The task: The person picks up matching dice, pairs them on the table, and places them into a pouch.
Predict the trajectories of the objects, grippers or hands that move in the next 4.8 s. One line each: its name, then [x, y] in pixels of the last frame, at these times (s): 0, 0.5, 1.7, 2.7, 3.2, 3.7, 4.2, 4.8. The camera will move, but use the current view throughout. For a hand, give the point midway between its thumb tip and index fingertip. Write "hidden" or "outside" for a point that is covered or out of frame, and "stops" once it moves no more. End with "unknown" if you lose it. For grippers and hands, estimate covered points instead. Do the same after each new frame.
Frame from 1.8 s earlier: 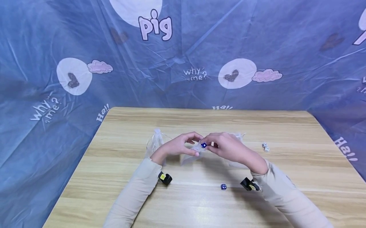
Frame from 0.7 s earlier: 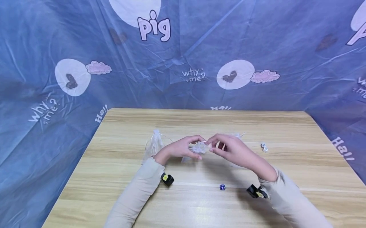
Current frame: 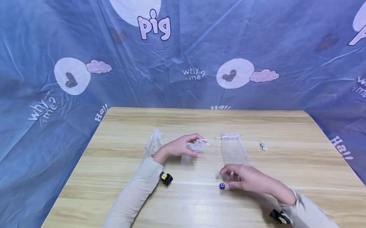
blue die: [222, 186] [222, 186] [205, 145] hidden hidden hidden hidden hidden
left hand: [206, 151] [206, 150] [206, 150] [205, 151] [205, 151] [205, 151] [196, 148] [185, 144]
right hand: [227, 184] [225, 190] [207, 146] [207, 143] [205, 144] [204, 146] [207, 147] [212, 146]

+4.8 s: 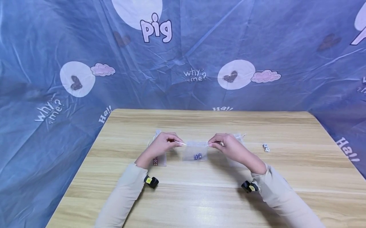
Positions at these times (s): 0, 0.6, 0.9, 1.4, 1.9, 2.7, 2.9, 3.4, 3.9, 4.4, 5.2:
sheer white drawstring pouch: [196, 151] [199, 152] [201, 154] [202, 151] [198, 149] [196, 150] [196, 151] [201, 146] stops
left hand: [186, 145] [177, 143] [180, 147] [192, 156] [193, 153] [191, 154] [190, 153] [196, 145] [222, 141] [245, 147] [243, 158]
right hand: [213, 147] [224, 146] [224, 150] [215, 155] [212, 152] [210, 156] [211, 155] [233, 144] [255, 143] [275, 144] [274, 151]

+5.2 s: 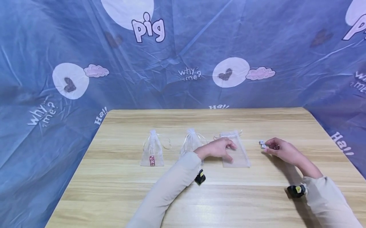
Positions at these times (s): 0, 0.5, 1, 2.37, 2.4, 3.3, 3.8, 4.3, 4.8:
white die: [264, 146] [263, 148] [262, 148] [226, 186] stops
white die: [261, 142] [261, 142] [261, 142] [261, 142] [261, 142] [261, 142] [262, 142] [260, 150] [242, 172]
right hand: [270, 148] [269, 151] [267, 151] [230, 190] [229, 190] [266, 146] [265, 144] [263, 153] [247, 176]

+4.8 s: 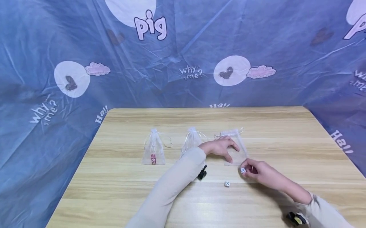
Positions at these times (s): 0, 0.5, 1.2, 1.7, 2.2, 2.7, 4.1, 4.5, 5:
white die: [243, 170] [236, 181] stops
left hand: [241, 158] [240, 158] [242, 152] [230, 137] [228, 141] [230, 139] [234, 137] [234, 142] [230, 140]
right hand: [247, 174] [240, 186] [250, 160] [249, 140] [245, 141] [248, 139] stops

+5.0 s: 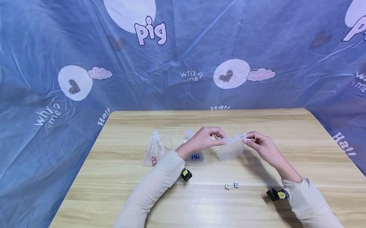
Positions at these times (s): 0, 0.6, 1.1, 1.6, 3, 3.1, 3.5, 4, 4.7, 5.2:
sheer white drawstring pouch: [231, 148] [229, 148] [228, 149] [228, 150] [225, 150] [225, 150] [225, 151] [222, 153] [220, 155] [219, 157]
white die: [236, 185] [236, 185] [236, 185] [236, 185] [236, 185] [236, 184] [240, 165] [232, 143] hidden hidden
left hand: [230, 143] [230, 145] [231, 143] [237, 148] [236, 149] [235, 149] [236, 148] [235, 150] stops
right hand: [248, 141] [245, 144] [244, 145] [242, 146] [239, 188] [239, 188] [244, 169] [237, 145] [238, 145] [237, 177]

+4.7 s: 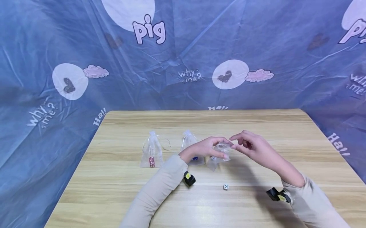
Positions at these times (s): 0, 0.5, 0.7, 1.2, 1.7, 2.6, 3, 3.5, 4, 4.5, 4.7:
white die: [226, 187] [226, 187] [226, 187] [226, 187] [229, 181] [224, 146] hidden hidden hidden hidden hidden
left hand: [234, 152] [234, 153] [234, 152] [231, 153] [231, 154] [228, 153] [228, 153] [227, 152] [222, 149] [215, 148] [214, 149]
right hand: [237, 146] [237, 178] [234, 185] [227, 191] [231, 185] [226, 148] [232, 144] [237, 146] [232, 147] [235, 147] [237, 146]

